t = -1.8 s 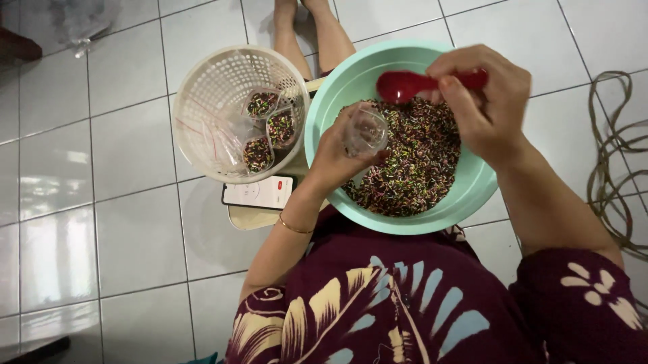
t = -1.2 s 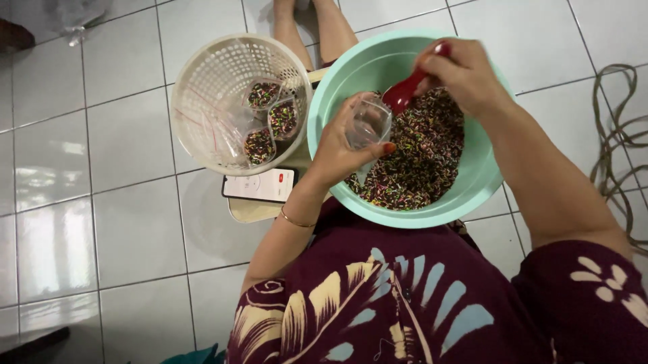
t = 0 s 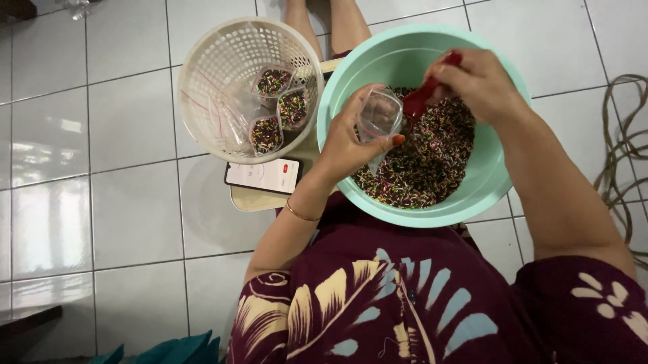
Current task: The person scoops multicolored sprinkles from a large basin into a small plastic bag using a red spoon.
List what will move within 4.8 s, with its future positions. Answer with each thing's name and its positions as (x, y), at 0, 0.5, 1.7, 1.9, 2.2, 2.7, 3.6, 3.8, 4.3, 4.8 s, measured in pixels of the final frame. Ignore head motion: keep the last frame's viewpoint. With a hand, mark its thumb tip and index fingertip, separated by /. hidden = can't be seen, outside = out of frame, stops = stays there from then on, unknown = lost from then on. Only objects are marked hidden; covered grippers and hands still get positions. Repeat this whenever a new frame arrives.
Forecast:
red plastic spoon: (429, 88) (434, 80) (446, 61) (435, 72) (433, 74) (420, 101) (442, 61) (422, 82) (422, 93) (452, 53)
right hand: (434, 72)/(429, 79) (465, 65)/(451, 66) (475, 47)/(465, 48) (466, 61)/(453, 61) (436, 70)/(433, 66) (414, 109)/(412, 115) (464, 49)/(452, 52) (427, 78)/(423, 72) (424, 84)/(418, 89) (482, 33)/(469, 39)

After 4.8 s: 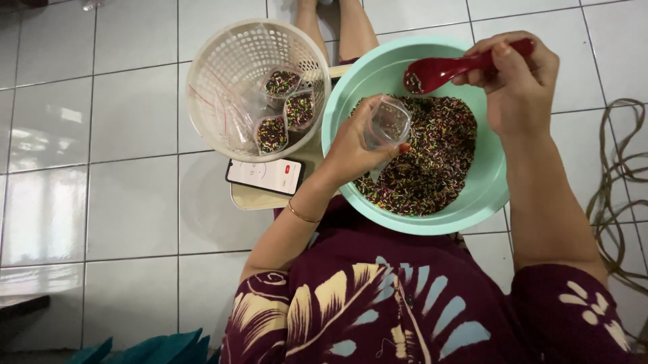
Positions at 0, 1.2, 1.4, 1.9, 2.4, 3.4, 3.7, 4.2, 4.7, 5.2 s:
red plastic spoon: (461, 66) (434, 96) (449, 80) (451, 75) (424, 109) (448, 83) (436, 91) (421, 109) (441, 85) (448, 79)
right hand: (491, 48)/(478, 53) (443, 81)/(439, 87) (465, 63)/(456, 70) (481, 67)/(469, 69) (422, 108)/(415, 107) (480, 71)/(469, 71) (445, 84)/(441, 80) (416, 115)/(408, 111) (456, 71)/(449, 76) (480, 68)/(467, 69)

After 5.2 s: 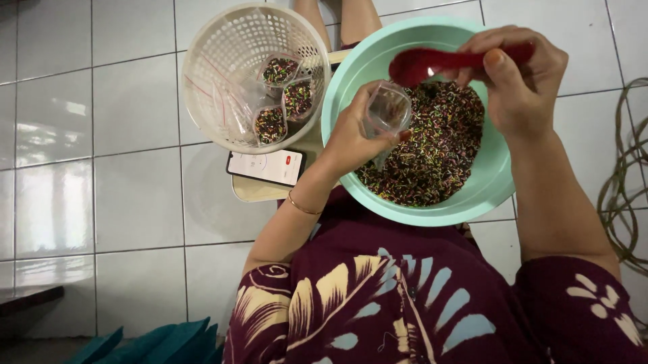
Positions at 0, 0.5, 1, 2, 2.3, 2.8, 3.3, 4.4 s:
red plastic spoon: (454, 61) (424, 87) (432, 88) (429, 87) (430, 91) (443, 80) (464, 65) (440, 103)
right hand: (488, 48)/(474, 49) (424, 88)/(418, 85) (437, 75)/(429, 80) (432, 85)/(428, 80) (427, 97)/(417, 91) (454, 63)/(446, 68) (495, 53)/(477, 54) (439, 90)/(435, 97)

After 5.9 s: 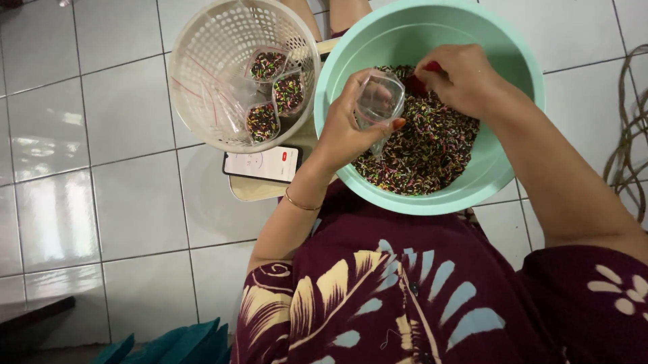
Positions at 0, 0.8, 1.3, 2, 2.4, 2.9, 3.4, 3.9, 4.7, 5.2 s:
red plastic spoon: (423, 77) (448, 57) (453, 44) (442, 105) (469, 82) (484, 59) (466, 100) (443, 111) (461, 78) (448, 94)
right hand: (425, 74)/(418, 73) (466, 30)/(459, 39) (484, 31)/(472, 33) (436, 109)/(431, 107) (482, 65)/(474, 70) (518, 46)/(506, 42) (466, 92)/(461, 92) (436, 115)/(429, 111) (497, 69)/(485, 65) (452, 90)/(443, 87)

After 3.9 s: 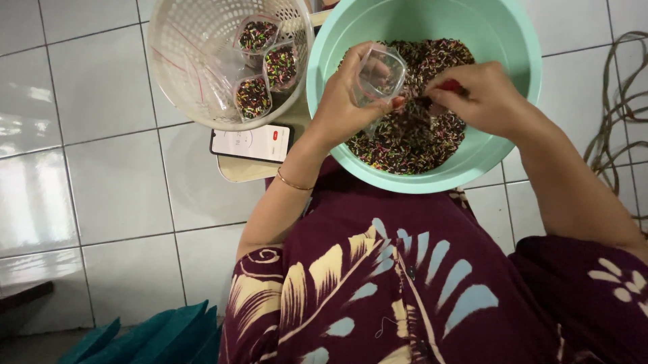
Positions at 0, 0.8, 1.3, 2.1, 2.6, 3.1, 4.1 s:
red plastic spoon: (441, 91) (468, 52) (447, 74) (473, 63) (476, 50) (451, 97) (480, 51)
right hand: (434, 95)/(427, 91) (507, 43)/(493, 39) (452, 70)/(442, 66) (493, 47)/(479, 52) (490, 48)/(480, 44) (447, 98)/(441, 94) (515, 42)/(499, 39)

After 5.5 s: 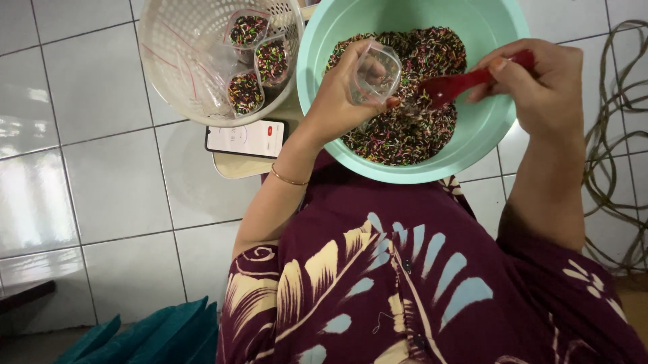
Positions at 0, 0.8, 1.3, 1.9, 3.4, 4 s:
red plastic spoon: (474, 78) (449, 87) (444, 101) (476, 71) (451, 58) hidden
small clear plastic bag: (375, 75) (374, 76) (373, 81) (375, 84) (374, 82) (383, 91)
left hand: (391, 104)/(382, 47) (398, 100)/(372, 39) (389, 105)/(377, 50) (396, 120)/(383, 55) (399, 114)/(378, 38) (379, 148)/(405, 76)
right hand: (494, 63)/(480, 68) (468, 76)/(459, 74) (457, 85)/(448, 89) (515, 55)/(502, 59) (478, 65)/(467, 67) (393, 115)/(390, 111)

